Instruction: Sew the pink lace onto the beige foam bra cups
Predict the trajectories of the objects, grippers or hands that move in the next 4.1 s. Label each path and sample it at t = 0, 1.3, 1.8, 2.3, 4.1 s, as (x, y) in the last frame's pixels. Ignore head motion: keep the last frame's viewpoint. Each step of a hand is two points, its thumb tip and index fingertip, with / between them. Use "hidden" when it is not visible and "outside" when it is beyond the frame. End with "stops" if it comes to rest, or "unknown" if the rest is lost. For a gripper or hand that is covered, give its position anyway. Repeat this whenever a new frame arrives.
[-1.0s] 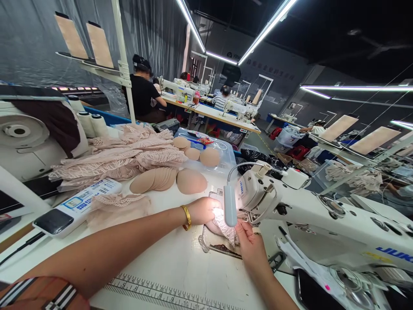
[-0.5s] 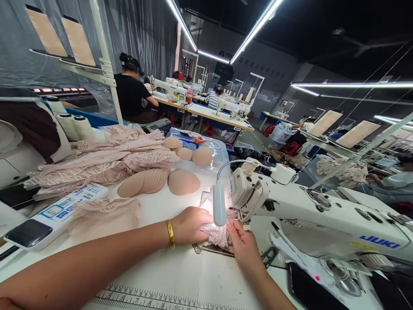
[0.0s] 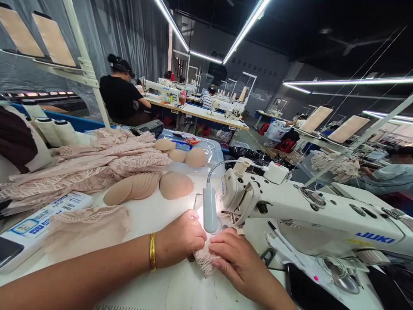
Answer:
pink lace-covered bra cup: (206, 251) (214, 239) (214, 239) (204, 236) (212, 245)
left hand: (198, 239)/(193, 250) (209, 231)/(211, 238) (206, 241)/(207, 244) (205, 259)/(202, 242) (198, 252)/(201, 255)
right hand: (214, 260)/(207, 256) (226, 234)/(220, 226) (228, 235)/(223, 227) (215, 253)/(209, 237) (225, 239)/(217, 246)

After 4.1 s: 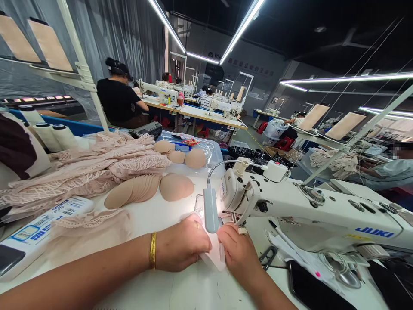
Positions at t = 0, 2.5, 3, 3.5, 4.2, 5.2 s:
pink lace-covered bra cup: (214, 245) (214, 238) (214, 238) (213, 236) (203, 221) (200, 202)
pink lace piece: (90, 232) (90, 232) (90, 232) (90, 232) (90, 232) (98, 269)
right hand: (227, 238)/(219, 246) (234, 232)/(224, 227) (234, 230)/(227, 226) (230, 240)/(220, 239) (222, 237)/(215, 238) (208, 265)/(203, 262)

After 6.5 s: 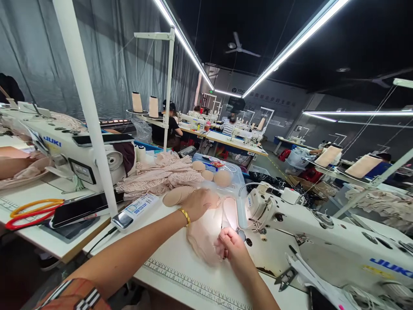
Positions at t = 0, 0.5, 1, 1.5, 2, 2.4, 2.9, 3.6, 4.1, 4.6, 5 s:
pink lace piece: (205, 237) (209, 236) (208, 247) (223, 268) (209, 224) (211, 220) (213, 220) (222, 218) stops
beige foam bra cup: (208, 197) (208, 197) (212, 241) (219, 260) (212, 233) (217, 236) (218, 237) (227, 239) stops
left hand: (209, 202)/(210, 194) (203, 194)/(203, 195) (211, 230)/(210, 216) (210, 267)/(200, 265) (209, 241)/(216, 243) (224, 239)/(221, 243) (228, 238)/(224, 243) (234, 235)/(233, 235) (234, 234)/(235, 235) unknown
right hand: (220, 230)/(221, 240) (224, 226)/(223, 233) (220, 235)/(222, 239) (239, 240)/(237, 246) (227, 245)/(221, 250) (243, 246)/(230, 241) (244, 245)/(233, 242) (247, 243)/(240, 242) (248, 245)/(239, 243) (249, 245)/(240, 244) (247, 242)/(239, 239)

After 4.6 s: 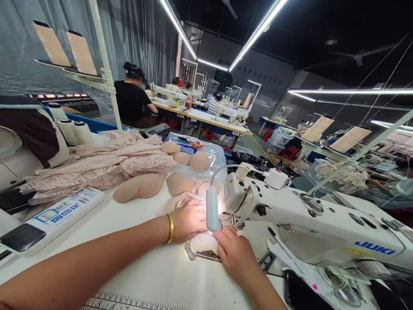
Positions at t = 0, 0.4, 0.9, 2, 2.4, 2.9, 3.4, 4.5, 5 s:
pink lace piece: (190, 214) (191, 212) (156, 244) (165, 282) (172, 284) (161, 291) (156, 284) (164, 277) (171, 266)
beige foam bra cup: (202, 232) (202, 232) (164, 252) (171, 289) (173, 297) (170, 303) (165, 293) (178, 283) (183, 266)
right hand: (224, 241)/(214, 241) (221, 238)/(212, 235) (186, 247)/(195, 231) (192, 281)/(209, 247) (205, 289)/(214, 255) (215, 279)/(201, 255) (186, 291)/(197, 258) (186, 292)/(203, 253) (186, 293)/(204, 254)

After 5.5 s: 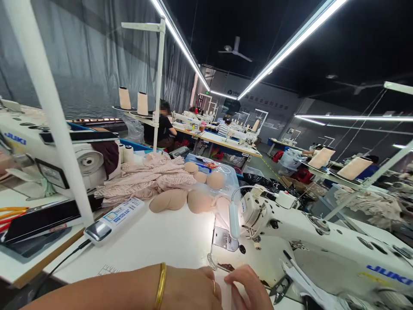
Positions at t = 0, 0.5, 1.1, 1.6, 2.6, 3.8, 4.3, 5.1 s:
pink lace piece: (223, 288) (229, 285) (240, 283) (237, 283) (231, 262) (226, 248) (230, 249) (230, 250)
beige foam bra cup: (223, 287) (227, 272) (236, 270) (233, 269) (229, 255) (226, 245) stops
left hand: outside (217, 283)/(211, 283) (228, 280)/(227, 286) (220, 275)/(224, 283) (214, 249)/(220, 253) (221, 257)/(221, 243) (210, 270)/(216, 255) (218, 242)/(222, 248)
right hand: (227, 282)/(224, 280) (239, 256)/(224, 256) (243, 252)/(231, 250) (244, 254)/(233, 255) (247, 257)/(237, 258) (234, 257)/(229, 247) (254, 251)/(242, 252) (239, 252)/(234, 240)

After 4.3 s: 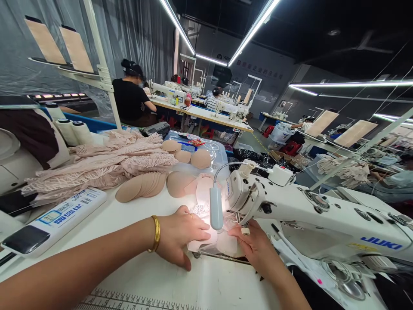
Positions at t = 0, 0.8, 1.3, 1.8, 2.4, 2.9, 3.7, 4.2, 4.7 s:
pink lace piece: (214, 237) (215, 236) (216, 235) (217, 236) (218, 236) (216, 233) (214, 232) (163, 282) outside
beige foam bra cup: (212, 234) (212, 234) (212, 233) (213, 233) (213, 233) (211, 230) (212, 228) (167, 271) (146, 309)
left hand: (189, 265)/(196, 247) (200, 230)/(204, 236) (200, 231)/(208, 235) (201, 230)/(207, 234) (201, 231)/(207, 235) (203, 231)/(208, 232) (202, 230)/(205, 232) (171, 262)/(180, 263) unknown
right hand: (240, 235)/(228, 237) (225, 236)/(219, 223) (226, 235)/(220, 222) (236, 227)/(233, 226) (236, 229)/(233, 228) (234, 230)/(232, 230) (226, 238)/(222, 235) (202, 285)/(196, 285) (183, 297)/outside

